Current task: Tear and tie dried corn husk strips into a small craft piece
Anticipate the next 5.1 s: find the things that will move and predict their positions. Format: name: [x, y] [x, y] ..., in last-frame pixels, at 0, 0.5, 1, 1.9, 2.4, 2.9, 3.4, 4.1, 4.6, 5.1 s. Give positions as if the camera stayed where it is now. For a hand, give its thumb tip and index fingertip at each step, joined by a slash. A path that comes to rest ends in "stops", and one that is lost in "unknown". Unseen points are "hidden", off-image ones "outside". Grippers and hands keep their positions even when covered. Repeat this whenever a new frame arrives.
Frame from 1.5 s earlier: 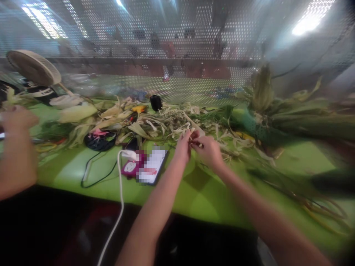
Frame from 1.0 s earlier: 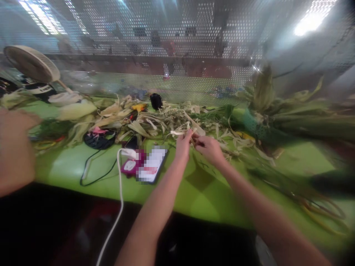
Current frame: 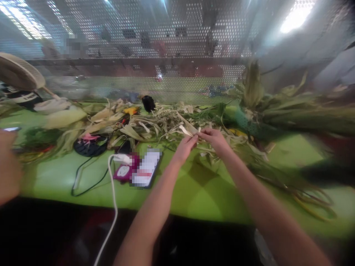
knotted corn husk strips: [197, 134] [200, 136] [193, 134] [189, 136] [191, 134] [196, 137] [201, 139] [205, 141] [200, 137] [194, 134]
left hand: [198, 134]/[199, 138] [201, 136]/[201, 143] [191, 132]/[194, 133] [189, 133]/[191, 136] [191, 132]/[192, 136] [197, 135]/[195, 143] [204, 145]/[205, 147] [211, 148]/[210, 154] [200, 138]/[201, 140] [193, 134]/[189, 135]
right hand: [199, 133]/[201, 137] [205, 126]/[208, 132] [204, 130]/[205, 130] [194, 148]/[194, 149] [197, 135]/[200, 140] [199, 134]/[201, 136] [201, 135]/[201, 129] [202, 133]/[204, 133] [200, 132]/[204, 134] [197, 134]/[200, 135]

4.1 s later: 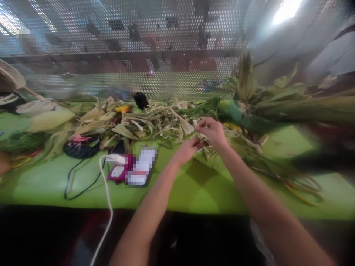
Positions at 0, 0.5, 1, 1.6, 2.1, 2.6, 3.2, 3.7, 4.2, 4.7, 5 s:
knotted corn husk strips: [199, 136] [194, 133] [188, 130] [188, 131] [189, 133] [186, 131] [188, 130] [201, 134] [216, 131] [218, 136] [219, 139]
left hand: [206, 143]/[205, 149] [194, 133]/[195, 136] [186, 130]/[184, 131] [189, 133]/[188, 130] [188, 132]/[188, 131] [188, 131]/[186, 132] [189, 130]/[186, 130] [199, 134]/[200, 134] [218, 132]/[215, 132] [220, 139]/[218, 138] [221, 139]/[220, 143]
right hand: [195, 128]/[198, 128] [194, 127]/[198, 130] [191, 130]/[194, 130] [190, 136]/[188, 134] [192, 137]/[190, 137] [188, 135]/[190, 135] [189, 133]/[191, 132] [202, 136]/[204, 138] [221, 130]/[222, 130] [223, 135]/[224, 132] [223, 135]/[223, 136]

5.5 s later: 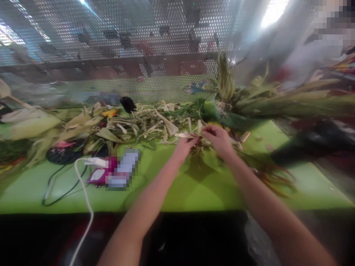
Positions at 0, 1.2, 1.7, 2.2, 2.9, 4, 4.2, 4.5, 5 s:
knotted corn husk strips: [198, 136] [192, 137] [191, 135] [187, 135] [189, 136] [190, 136] [190, 135] [195, 136] [195, 136]
left hand: [201, 138]/[200, 139] [192, 134]/[191, 136] [192, 134]/[192, 136] [191, 133]/[190, 136] [191, 133]/[189, 133] [192, 135]/[191, 135] [193, 135]/[192, 135] [196, 136]/[195, 136] [196, 137]/[195, 136]
right hand: [202, 132]/[203, 132] [198, 135]/[200, 136] [200, 134]/[201, 136] [189, 147]/[186, 145] [193, 144]/[191, 144] [193, 145]/[189, 144] [191, 147]/[187, 145] [199, 136]/[199, 136] [199, 135]/[200, 134]

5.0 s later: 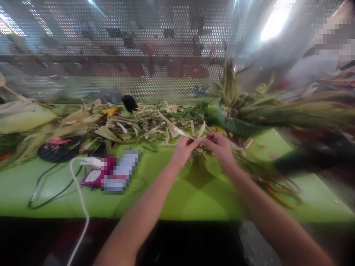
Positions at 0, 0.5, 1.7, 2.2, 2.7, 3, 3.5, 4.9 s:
knotted corn husk strips: [199, 140] [194, 138] [202, 147] hidden hidden hidden hidden hidden
pale dried corn husk strip: hidden hidden [127, 156] [159, 155] [198, 131] [200, 132] [197, 131] [198, 133]
left hand: [200, 141]/[198, 139] [194, 140]/[193, 140] [206, 146]/[205, 146] unknown
right hand: [203, 139]/[204, 138] [203, 146]/[201, 135] [129, 162]/[120, 156] [168, 147]/[164, 148] [211, 126]/[209, 124] [209, 132]/[207, 130] [204, 135]/[205, 131] [200, 134]/[203, 134]

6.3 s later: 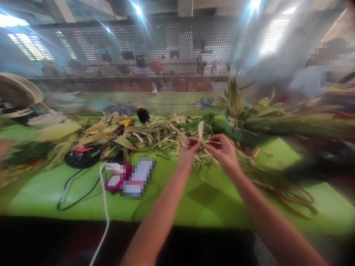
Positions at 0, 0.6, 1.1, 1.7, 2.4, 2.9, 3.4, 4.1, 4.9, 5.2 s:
pale dried corn husk strip: [201, 139] [201, 141] [200, 139] [181, 131] [195, 135] [206, 143] [209, 145] [208, 144] [208, 143] [208, 141]
left hand: [202, 142]/[199, 142] [200, 142]/[198, 143] [200, 141]/[203, 144] [182, 132]/[183, 136] [195, 138]/[196, 140] [207, 147]/[207, 147] [207, 147]/[208, 149] [207, 147]/[205, 148] [209, 146]/[208, 145] [205, 145]/[206, 147]
right hand: [205, 145]/[209, 140] [200, 150]/[204, 155] [203, 148]/[202, 149] [218, 140]/[218, 140] [203, 147]/[204, 141] [206, 142]/[207, 142] [209, 140]/[212, 141] [205, 144]/[209, 144] [208, 144]/[208, 142] [212, 140]/[212, 139]

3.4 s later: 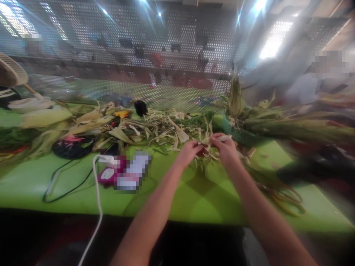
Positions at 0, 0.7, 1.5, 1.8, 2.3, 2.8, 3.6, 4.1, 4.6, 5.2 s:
pale dried corn husk strip: [209, 143] [208, 142] [208, 141] [208, 139] [200, 144] [205, 139] stops
left hand: [207, 145]/[207, 147] [207, 145]/[204, 146] [209, 144]/[208, 143] [206, 142]/[205, 145] [198, 146]/[201, 148] [204, 143]/[203, 144] [206, 143]/[207, 146] [199, 140]/[200, 143] [200, 141]/[202, 144] [206, 145]/[207, 149]
right hand: [209, 138]/[212, 139] [206, 142]/[209, 142] [208, 141]/[208, 140] [212, 138]/[213, 137] [200, 147]/[198, 147] [207, 142]/[207, 142] [207, 142]/[207, 143] [205, 141]/[204, 141] [209, 141]/[211, 138] [206, 141]/[208, 138]

